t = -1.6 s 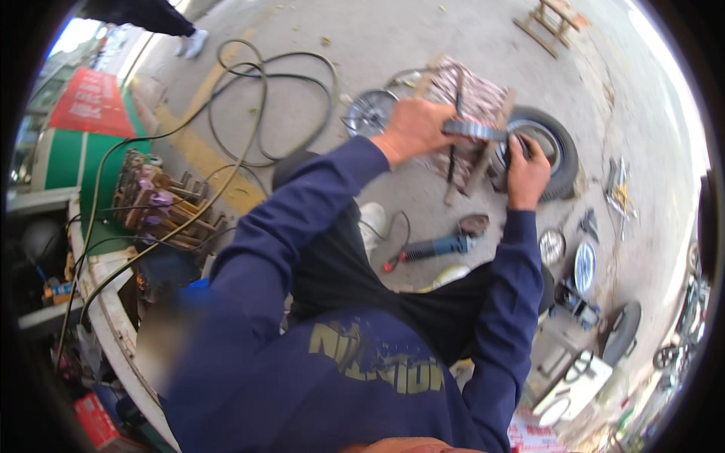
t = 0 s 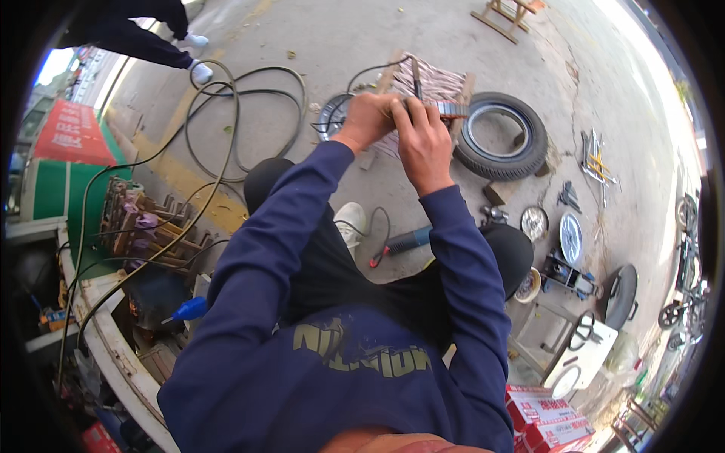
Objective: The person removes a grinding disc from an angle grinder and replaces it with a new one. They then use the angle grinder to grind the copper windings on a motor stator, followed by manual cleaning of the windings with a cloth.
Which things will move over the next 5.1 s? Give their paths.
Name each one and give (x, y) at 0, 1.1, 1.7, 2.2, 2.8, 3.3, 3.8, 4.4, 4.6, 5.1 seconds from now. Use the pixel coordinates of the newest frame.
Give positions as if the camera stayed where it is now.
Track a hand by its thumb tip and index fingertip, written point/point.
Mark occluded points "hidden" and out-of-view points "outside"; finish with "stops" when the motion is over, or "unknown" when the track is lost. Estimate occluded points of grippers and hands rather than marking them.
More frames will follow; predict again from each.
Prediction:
motor stator with copper windings and axle: (436, 109) (416, 116) (414, 128) (403, 124) (402, 124) (426, 131) (419, 134) stops
grey cleaning cloth: (406, 105) (470, 106) (463, 114) (461, 115) (484, 129) (503, 142) (425, 117) (420, 111) (422, 114) (430, 115)
left hand: (412, 121)/(400, 110) (402, 124)/(393, 107) (394, 142)/(391, 119) (411, 89)/(408, 96) (388, 87)/(388, 96) (415, 162)/(416, 112) (397, 150)/(397, 120) (400, 148)/(396, 113) (398, 146)/(395, 118) (403, 143)/(400, 135)
right hand: (409, 120)/(402, 102) (462, 105)/(466, 99) (463, 107)/(462, 103) (460, 110)/(462, 107) (459, 114)/(463, 111) (514, 132)/(512, 127) (422, 108)/(421, 111) (413, 113)/(426, 123) (418, 124)/(424, 111) (427, 123)/(444, 122)

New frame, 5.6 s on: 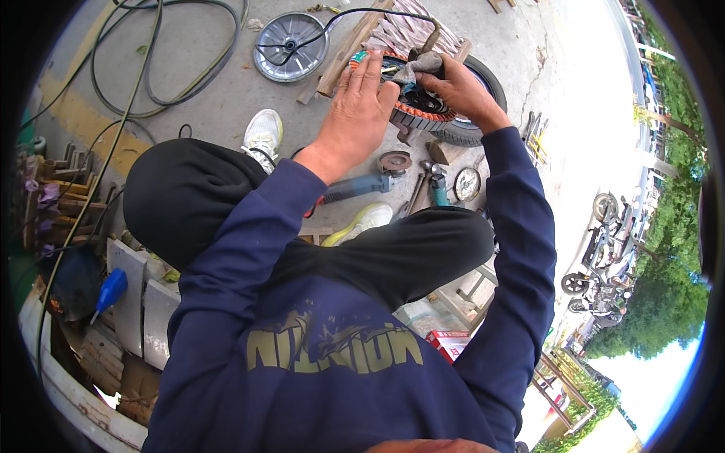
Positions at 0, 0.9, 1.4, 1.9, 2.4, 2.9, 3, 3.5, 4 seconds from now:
motor stator with copper windings and axle: (410, 93) (406, 97) (404, 94) (403, 90) (400, 92) (403, 91) (404, 90) (400, 88) (375, 73)
grey cleaning cloth: (421, 67) (409, 67) (423, 49) (425, 73) (416, 64) (408, 54) (419, 51) (411, 144) (402, 121)
left hand: (381, 102)/(386, 90) (384, 102)/(389, 93) (374, 107)/(381, 96) (379, 102)/(384, 90) (378, 101)/(382, 89) (372, 99)/(381, 86) (368, 98)/(378, 82) (354, 96)/(374, 70) (374, 48)/(378, 46)
right hand: (417, 80)/(419, 61) (402, 68)/(413, 65) (403, 58)/(405, 50) (426, 80)/(427, 75) (402, 76)/(407, 69) (396, 63)/(409, 65) (401, 57)/(405, 57) (407, 135)/(403, 138) (396, 115)/(394, 107)

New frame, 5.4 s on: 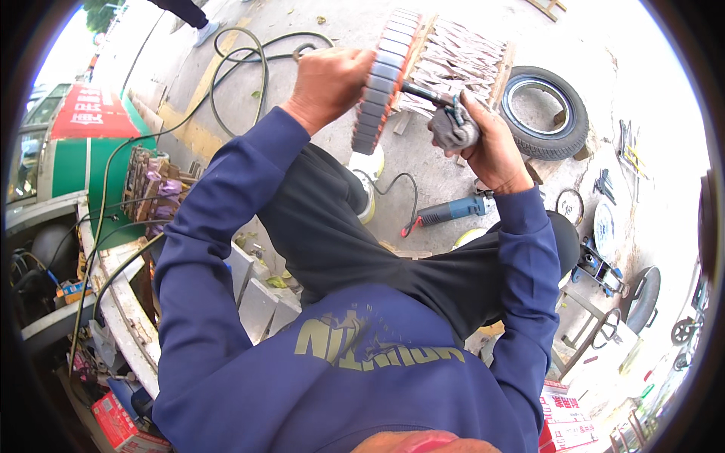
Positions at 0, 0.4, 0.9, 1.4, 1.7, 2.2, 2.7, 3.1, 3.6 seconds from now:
motor stator with copper windings and axle: (386, 83) (403, 90) (394, 120) (393, 102) (398, 101) (411, 104) (408, 105) (409, 110) (403, 115)
grey cleaning cloth: (454, 128) (461, 126) (465, 138) (450, 131) (456, 131) (462, 135) (460, 133) (469, 134) (468, 136)
left hand: (370, 73)/(363, 67) (383, 82)/(376, 77) (384, 128)/(387, 121) (372, 94)/(364, 90) (374, 94)/(369, 87) (369, 89)/(366, 93) (374, 100)/(368, 94) (384, 118)/(375, 113) (396, 135)/(381, 135)
right hand: (470, 95)/(440, 105) (460, 102)/(448, 101) (451, 124)/(444, 121) (447, 106)/(435, 105) (453, 106)/(441, 103) (457, 110)/(444, 108) (457, 107)/(443, 107) (468, 106)/(453, 106) (463, 113)/(450, 107)

